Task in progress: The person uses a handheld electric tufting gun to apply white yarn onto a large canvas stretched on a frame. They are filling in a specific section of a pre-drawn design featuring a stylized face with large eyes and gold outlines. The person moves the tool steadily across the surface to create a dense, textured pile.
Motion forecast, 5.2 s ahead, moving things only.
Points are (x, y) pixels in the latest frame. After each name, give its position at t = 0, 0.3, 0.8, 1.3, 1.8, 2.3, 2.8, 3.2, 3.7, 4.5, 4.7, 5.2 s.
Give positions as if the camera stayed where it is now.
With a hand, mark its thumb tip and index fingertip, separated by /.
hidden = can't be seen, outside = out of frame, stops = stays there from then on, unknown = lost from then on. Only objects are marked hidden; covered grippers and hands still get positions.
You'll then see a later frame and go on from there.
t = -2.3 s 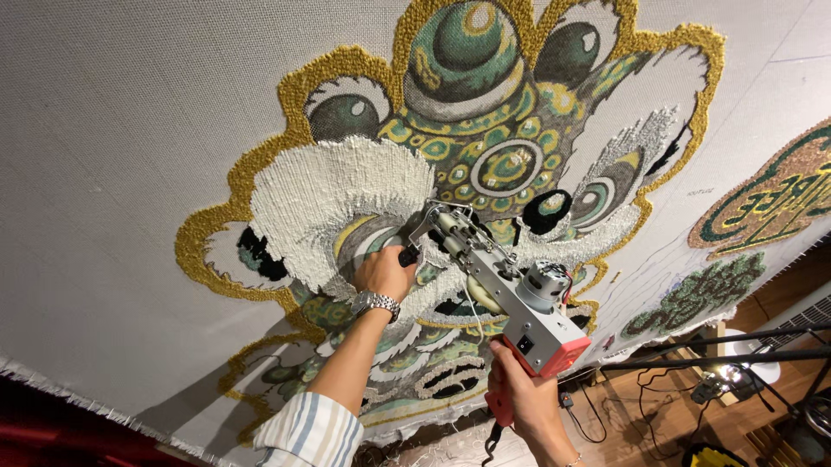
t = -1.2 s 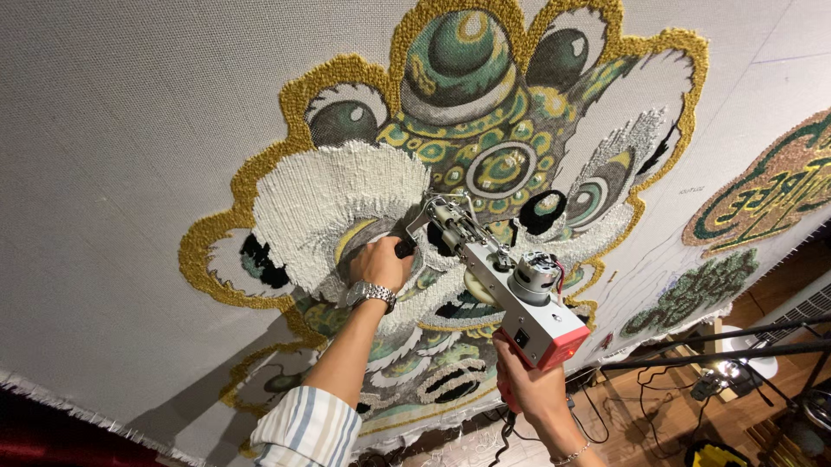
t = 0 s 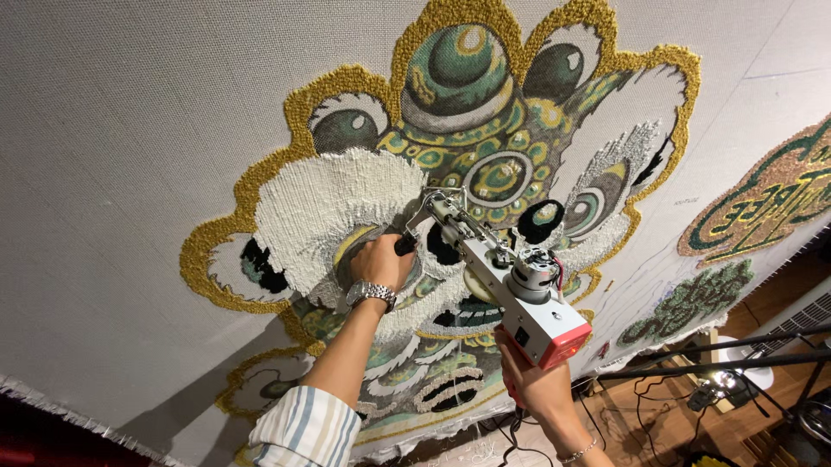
silver and red tufting gun: (518, 289) (519, 287) (519, 280) (514, 278) (512, 279) (573, 275) (626, 310) (612, 319) (592, 323) (568, 336) (561, 338) (554, 335)
left hand: (415, 249)/(401, 240) (417, 241)/(403, 240) (416, 238)/(405, 237) (420, 233)/(400, 227) (422, 233)/(402, 229) (485, 254)/(490, 254) (515, 283)/(520, 285) (509, 296)/(512, 296) (497, 310)/(496, 316) (476, 325)/(476, 331) (470, 333)/(473, 336) (462, 335)/(466, 339)
right hand: (500, 341)/(499, 339) (501, 331)/(505, 352) (502, 328)/(508, 327) (502, 327)/(509, 314) (500, 328)/(508, 314) (574, 342)/(574, 330) (633, 373)/(610, 353) (623, 382)/(614, 371) (602, 388)/(583, 376) (576, 396)/(555, 387) (571, 398)/(550, 389) (563, 393)/(541, 385)

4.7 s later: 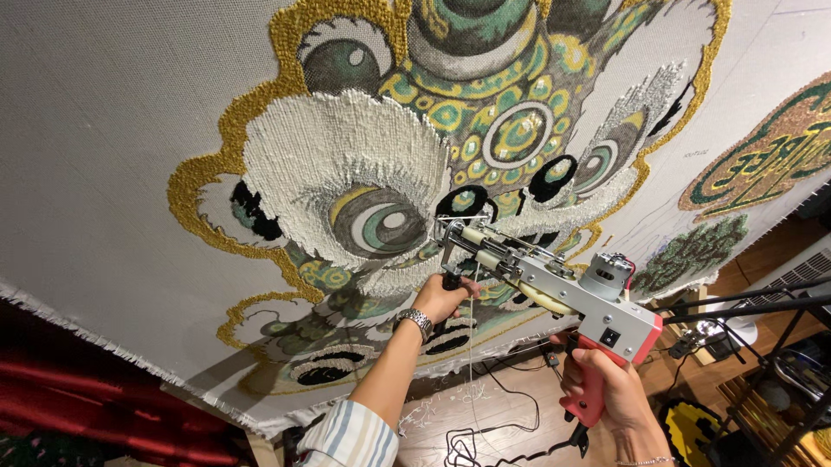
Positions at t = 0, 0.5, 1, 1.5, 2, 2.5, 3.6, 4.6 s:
silver and red tufting gun: (567, 293) (560, 289) (553, 281) (504, 279) (501, 280) (505, 278) (515, 270) (523, 268)
left hand: (473, 288)/(475, 291) (464, 290)/(468, 293) (458, 282)/(460, 287) (434, 249)/(415, 261) (427, 243)/(411, 259) (424, 240)/(410, 256) (425, 232)/(413, 244) (435, 224)/(422, 234)
right hand: (577, 352)/(555, 343) (569, 347)/(545, 339) (557, 339)/(537, 329) (497, 328)/(495, 327) (494, 331)/(492, 329) (495, 327)/(487, 324) (502, 322)/(489, 317) (508, 318)/(499, 314)

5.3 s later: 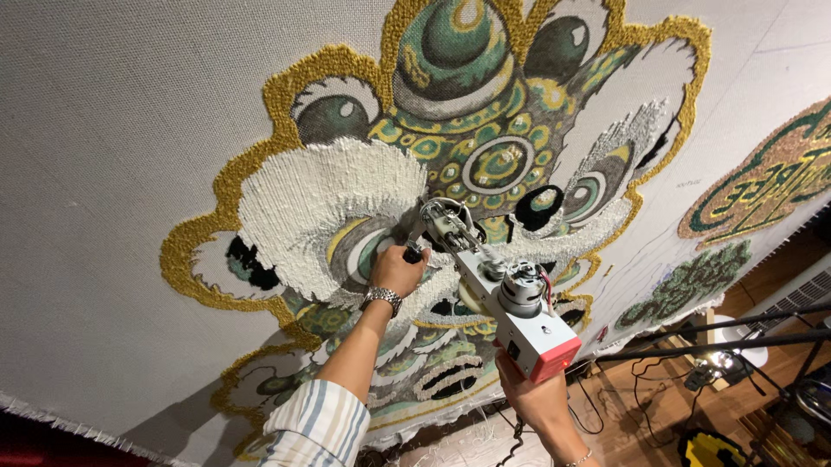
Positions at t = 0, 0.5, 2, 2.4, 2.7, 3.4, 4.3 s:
silver and red tufting gun: (508, 296) (513, 289) (524, 287) (560, 294) (593, 310) (629, 331) (601, 328)
left hand: (431, 251)/(414, 267) (427, 246)/(415, 264) (433, 237)/(417, 254) (486, 266)/(483, 268) (505, 279)/(499, 277) (527, 288)/(521, 274) (500, 307)/(496, 299)
right hand: (500, 357)/(503, 340) (500, 352)/(501, 341) (507, 344)/(505, 343) (559, 363)/(553, 348) (597, 379)/(581, 361) (631, 405)/(602, 374) (616, 379)/(607, 379)

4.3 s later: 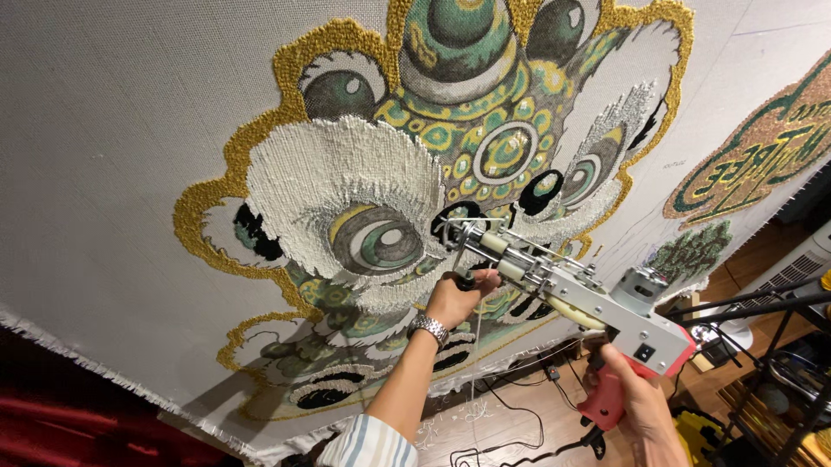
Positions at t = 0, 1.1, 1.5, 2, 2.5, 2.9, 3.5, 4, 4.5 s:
silver and red tufting gun: (593, 302) (604, 319) (598, 318) (596, 313) (593, 294) (591, 289) (594, 293) (589, 297) (601, 302)
left hand: (494, 284)/(491, 277) (413, 198)/(427, 147) (418, 191)/(422, 139) (420, 191)/(424, 133) (452, 252)/(441, 233) (491, 275)/(489, 263) (488, 283)/(491, 286) (480, 290)/(482, 295) (494, 285)/(487, 299)
right hand: (607, 350)/(599, 351) (636, 368)/(616, 356) (630, 364)/(613, 355) (629, 357)/(612, 350) (629, 337)/(615, 336) (630, 327)/(611, 331) (628, 330)/(609, 336) (626, 339)/(608, 342) (630, 347)/(617, 351)

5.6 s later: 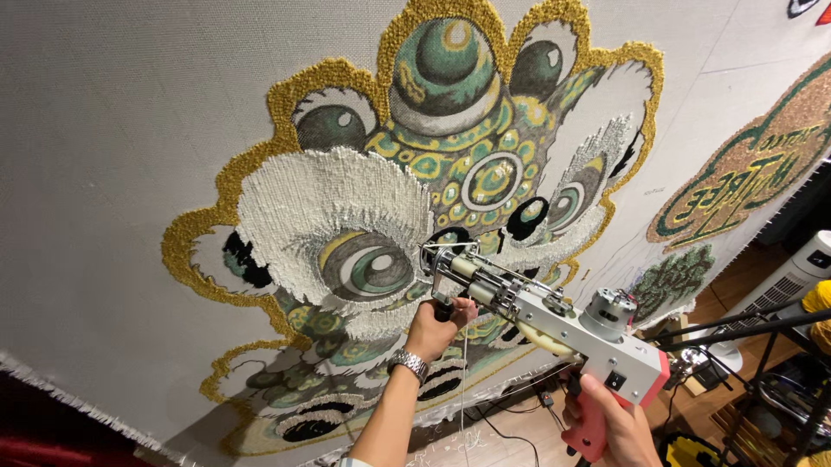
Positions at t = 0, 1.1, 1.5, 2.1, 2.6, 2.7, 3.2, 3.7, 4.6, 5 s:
silver and red tufting gun: (571, 333) (571, 323) (560, 323) (553, 317) (553, 316) (555, 318) (554, 314) (545, 309) (529, 306) (561, 319)
left hand: (473, 311)/(469, 310) (469, 316)/(463, 324) (468, 316)/(458, 324) (467, 315)/(454, 323) (466, 315)/(454, 321) (466, 313)/(455, 319) (467, 308)/(453, 317) (461, 302)/(446, 308) (452, 293)/(448, 301) (464, 309)/(457, 317)
right hand: (585, 379)/(577, 375) (591, 366)/(572, 371) (576, 365)/(561, 367) (569, 362)/(548, 371) (571, 363)/(550, 371) (574, 363)/(552, 369) (574, 359)/(551, 366) (559, 355)/(550, 356) (534, 363)/(539, 365) (574, 367)/(571, 367)

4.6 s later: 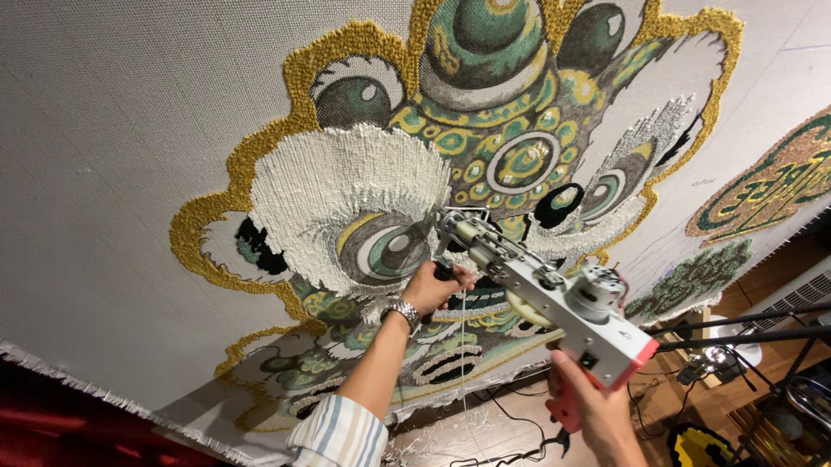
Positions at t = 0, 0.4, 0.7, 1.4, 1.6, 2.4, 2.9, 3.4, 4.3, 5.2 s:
silver and red tufting gun: (554, 298) (588, 314) (588, 309) (573, 304) (564, 298) (525, 291) stops
left hand: (472, 279)/(466, 286) (484, 297)/(476, 304) (481, 292)/(475, 298) (472, 280)/(468, 287) (473, 272)/(463, 284) (457, 258)/(452, 263) (437, 254)/(409, 248) (424, 239)/(411, 241) (424, 230)/(407, 233) (424, 227)/(408, 231)
right hand: (557, 358)/(560, 360) (598, 364)/(593, 364) (596, 363)/(591, 362) (576, 354)/(573, 353) (567, 351)/(567, 351) (513, 342)/(520, 351) (506, 345)/(515, 336) (503, 337)/(507, 356) (502, 330)/(507, 355) (501, 335)/(501, 344)

